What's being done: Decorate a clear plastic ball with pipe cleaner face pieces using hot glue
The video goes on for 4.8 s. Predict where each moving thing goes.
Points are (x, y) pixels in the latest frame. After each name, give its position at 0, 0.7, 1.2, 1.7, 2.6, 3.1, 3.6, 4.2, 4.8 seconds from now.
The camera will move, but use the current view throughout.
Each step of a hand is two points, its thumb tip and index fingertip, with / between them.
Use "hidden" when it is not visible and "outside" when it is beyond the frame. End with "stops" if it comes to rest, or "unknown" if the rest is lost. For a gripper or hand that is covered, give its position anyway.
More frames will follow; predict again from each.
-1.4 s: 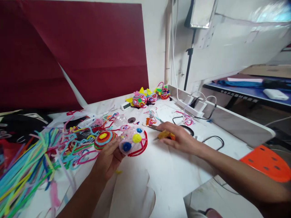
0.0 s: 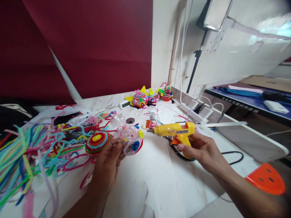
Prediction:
clear plastic ball with pipe cleaner face: (130, 139) (129, 140) (130, 141) (129, 142) (131, 144) (131, 145) stops
yellow hot glue gun: (177, 131) (168, 154) (164, 158) (162, 159) (161, 161) (162, 162) (162, 162) (162, 163) (176, 136)
left hand: (124, 144)/(121, 142) (124, 148)/(121, 144) (123, 150)/(119, 145) (125, 150)/(121, 146) (126, 149)/(123, 146) (125, 147)/(121, 144) (120, 148)/(119, 142) (121, 147)/(119, 140) (121, 145)/(122, 141)
right hand: (178, 146)/(178, 140) (169, 161)/(171, 152) (166, 163)/(164, 154) (165, 165)/(163, 156) (165, 166)/(162, 159) (165, 168)/(160, 159) (165, 168)/(160, 160) (165, 167)/(160, 161) (174, 145)/(175, 144)

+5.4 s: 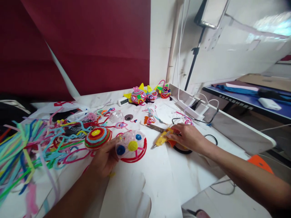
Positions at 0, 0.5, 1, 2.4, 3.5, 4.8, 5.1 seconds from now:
clear plastic ball with pipe cleaner face: (130, 145) (135, 149) (135, 149) (132, 148) (134, 154) (136, 153) (137, 153)
left hand: (120, 140)/(122, 136) (125, 142)/(126, 139) (127, 145)/(127, 140) (122, 141)/(124, 138) (127, 142)/(128, 141) (133, 152)/(137, 146) (134, 152)/(137, 147)
right hand: (167, 136)/(170, 134) (137, 154)/(143, 129) (136, 158)/(142, 130) (145, 153)/(145, 132) (147, 160)/(145, 157) (145, 162)/(143, 161) (145, 162)/(143, 161)

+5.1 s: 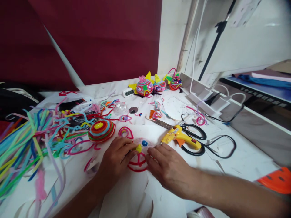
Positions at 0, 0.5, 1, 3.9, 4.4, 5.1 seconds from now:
left hand: (136, 150)/(141, 146) (136, 150)/(138, 146) (130, 153)/(138, 144) (133, 160)/(141, 153) (132, 161)/(141, 153) (133, 163)/(141, 154)
right hand: (148, 163)/(146, 161) (149, 163)/(148, 161) (170, 157)/(166, 151) unknown

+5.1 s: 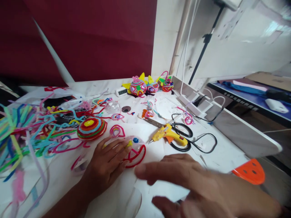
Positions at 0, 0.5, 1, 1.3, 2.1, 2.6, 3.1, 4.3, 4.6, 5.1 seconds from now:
clear plastic ball with pipe cleaner face: (134, 150) (133, 149) (128, 149) (128, 149) (127, 146) (131, 147) (133, 147) (131, 150) (128, 152) (128, 152)
left hand: (123, 159)/(132, 151) (122, 159)/(129, 149) (113, 147)/(116, 145) (114, 148)/(118, 147) (104, 152)/(114, 144) (124, 162)/(131, 148) (122, 158)/(131, 150) (119, 159)/(128, 151) (99, 148)/(105, 144) (101, 141)/(104, 138)
right hand: (156, 193)/(134, 167) (157, 153)/(144, 143) (151, 150)/(135, 145) (149, 150)/(135, 145) (152, 155)/(146, 158) (155, 165)/(144, 166) (150, 167)/(144, 166) (152, 165)/(145, 165) (157, 152)/(152, 153) (146, 151)/(142, 141)

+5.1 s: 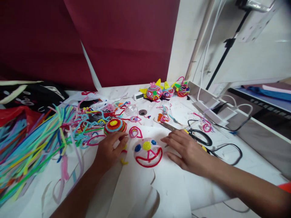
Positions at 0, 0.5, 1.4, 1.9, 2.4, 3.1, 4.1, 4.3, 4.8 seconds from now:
left hand: (126, 138)/(127, 136) (121, 135)/(123, 134) (136, 142)/(138, 143) (136, 147)/(138, 149) (136, 145)/(135, 151) stops
right hand: (166, 152)/(162, 143) (154, 167)/(142, 136) (149, 161)/(141, 138) (152, 154)/(142, 142) (145, 137)/(141, 135) (140, 136)/(143, 137) stops

